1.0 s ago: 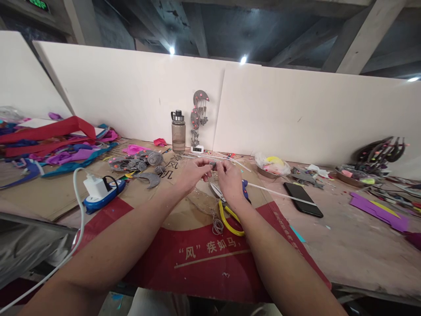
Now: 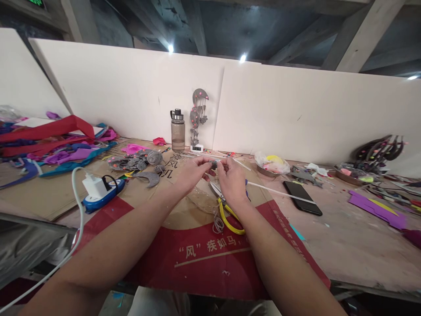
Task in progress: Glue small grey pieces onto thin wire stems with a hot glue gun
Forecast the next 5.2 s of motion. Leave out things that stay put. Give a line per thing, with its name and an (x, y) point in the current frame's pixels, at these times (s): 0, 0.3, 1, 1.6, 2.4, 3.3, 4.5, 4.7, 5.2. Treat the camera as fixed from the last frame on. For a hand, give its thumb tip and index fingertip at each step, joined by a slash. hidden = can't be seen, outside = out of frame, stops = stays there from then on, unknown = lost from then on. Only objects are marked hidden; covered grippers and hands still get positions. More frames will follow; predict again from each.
small grey piece on a thin stem: (214, 165) (215, 167) (214, 166) (216, 166) (214, 167) (214, 168) (214, 167) (213, 168) (206, 188)
right hand: (220, 163)/(218, 167) (220, 163)/(218, 167) (219, 164)/(217, 171) (220, 162)/(216, 171) (218, 163)/(214, 173) (218, 165)/(217, 168) (216, 166)/(216, 170) (217, 166)/(217, 170) (211, 184)/(209, 187)

